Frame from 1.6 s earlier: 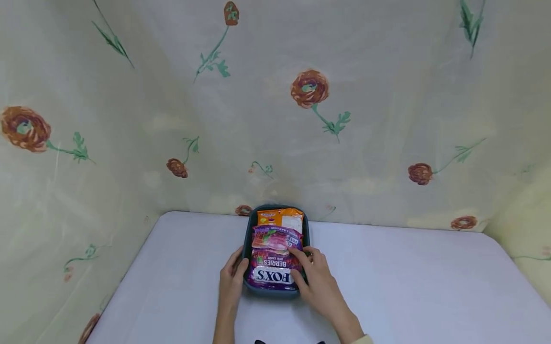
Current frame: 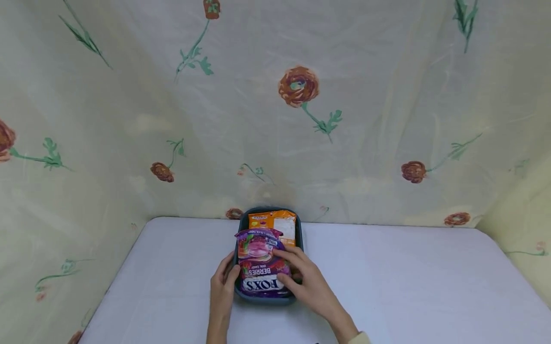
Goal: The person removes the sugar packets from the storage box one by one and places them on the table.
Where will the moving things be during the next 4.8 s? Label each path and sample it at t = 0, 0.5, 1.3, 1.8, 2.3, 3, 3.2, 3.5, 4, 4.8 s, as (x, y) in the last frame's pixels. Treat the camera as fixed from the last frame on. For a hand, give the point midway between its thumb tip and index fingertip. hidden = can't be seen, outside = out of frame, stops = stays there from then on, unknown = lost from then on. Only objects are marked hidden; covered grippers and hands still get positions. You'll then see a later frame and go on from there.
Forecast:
purple Fox's Berries candy packet: (262, 262) (273, 257) (292, 251) (304, 246) (317, 241) (328, 240) (331, 241) (337, 243) (325, 253) (323, 256)
right hand: (283, 256) (298, 245) (319, 237) (331, 233) (342, 229) (352, 229) (356, 230) (360, 231) (352, 241) (348, 246)

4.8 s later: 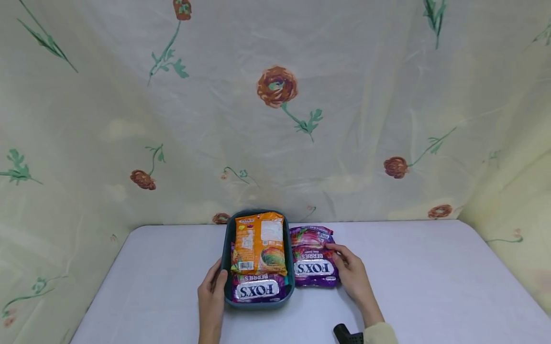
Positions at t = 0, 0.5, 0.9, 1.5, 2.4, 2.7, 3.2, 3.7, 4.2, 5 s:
purple Fox's Berries candy packet: (313, 256) (312, 257) (311, 257) (307, 256) (306, 267) stops
right hand: (337, 244) (338, 244) (340, 244) (339, 243) (300, 240) (284, 240) (278, 247) (277, 244) (278, 236) (279, 236)

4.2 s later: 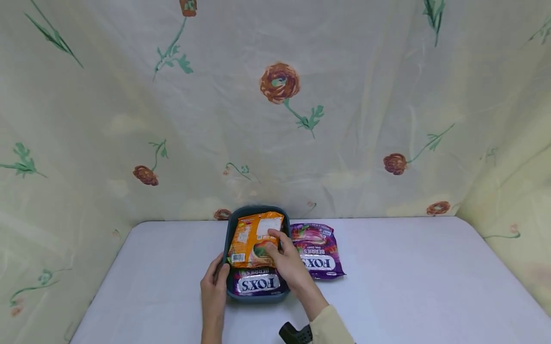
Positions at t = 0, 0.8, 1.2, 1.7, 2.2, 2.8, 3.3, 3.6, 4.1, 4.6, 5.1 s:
orange candy packet: (257, 240) (258, 240) (260, 245) (281, 238) (296, 233) (313, 229) (320, 230) (327, 229) (333, 229) (341, 229) (347, 231)
right hand: (278, 231) (280, 232) (287, 235) (308, 229) (325, 226) (343, 222) (349, 222) (354, 221) (360, 220) (368, 220) (373, 221)

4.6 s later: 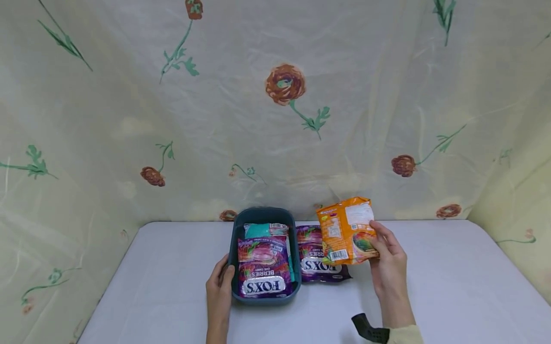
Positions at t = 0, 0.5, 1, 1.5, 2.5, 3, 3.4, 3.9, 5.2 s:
orange candy packet: (348, 231) (353, 233) (364, 237) (366, 245) (366, 250) stops
purple Fox's Berries candy packet: (263, 267) (263, 267) (263, 267) (263, 267) (263, 267) (263, 267) (263, 267) (263, 267) (250, 268)
right hand: (375, 223) (381, 224) (388, 227) (391, 232) (390, 243) (389, 247) (386, 243) (338, 234) (272, 255)

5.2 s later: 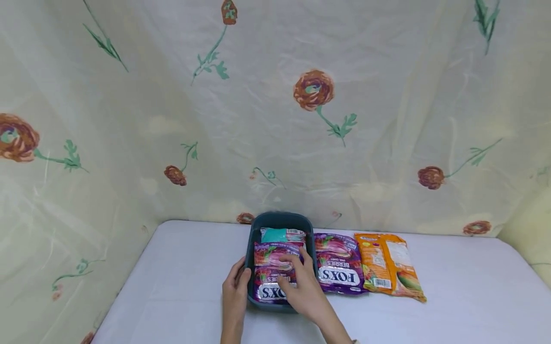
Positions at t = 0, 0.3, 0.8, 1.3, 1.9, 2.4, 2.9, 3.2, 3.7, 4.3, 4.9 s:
purple Fox's Berries candy packet: (278, 273) (277, 273) (276, 271) (276, 270) (275, 270) (282, 264) (291, 260) (296, 259) (305, 263) (320, 273) (327, 276)
right hand: (289, 260) (288, 261) (294, 259) (292, 259) (294, 254) (304, 247) (318, 243) (323, 242) (333, 247) (347, 256) (353, 259)

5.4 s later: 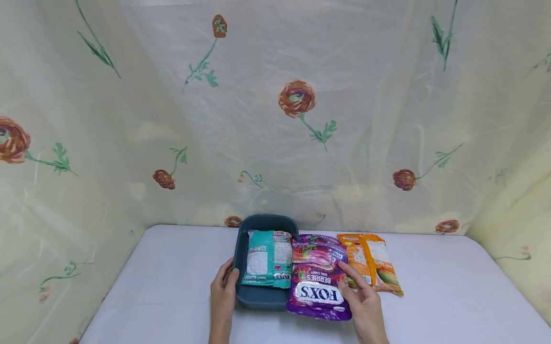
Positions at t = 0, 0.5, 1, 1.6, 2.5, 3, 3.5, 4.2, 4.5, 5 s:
purple Fox's Berries candy packet: (319, 280) (328, 288) (334, 299) (330, 307) (329, 315) stops
right hand: (346, 264) (353, 270) (357, 278) (351, 285) (353, 298) (351, 299) (350, 300) (354, 293) (352, 289) (337, 274)

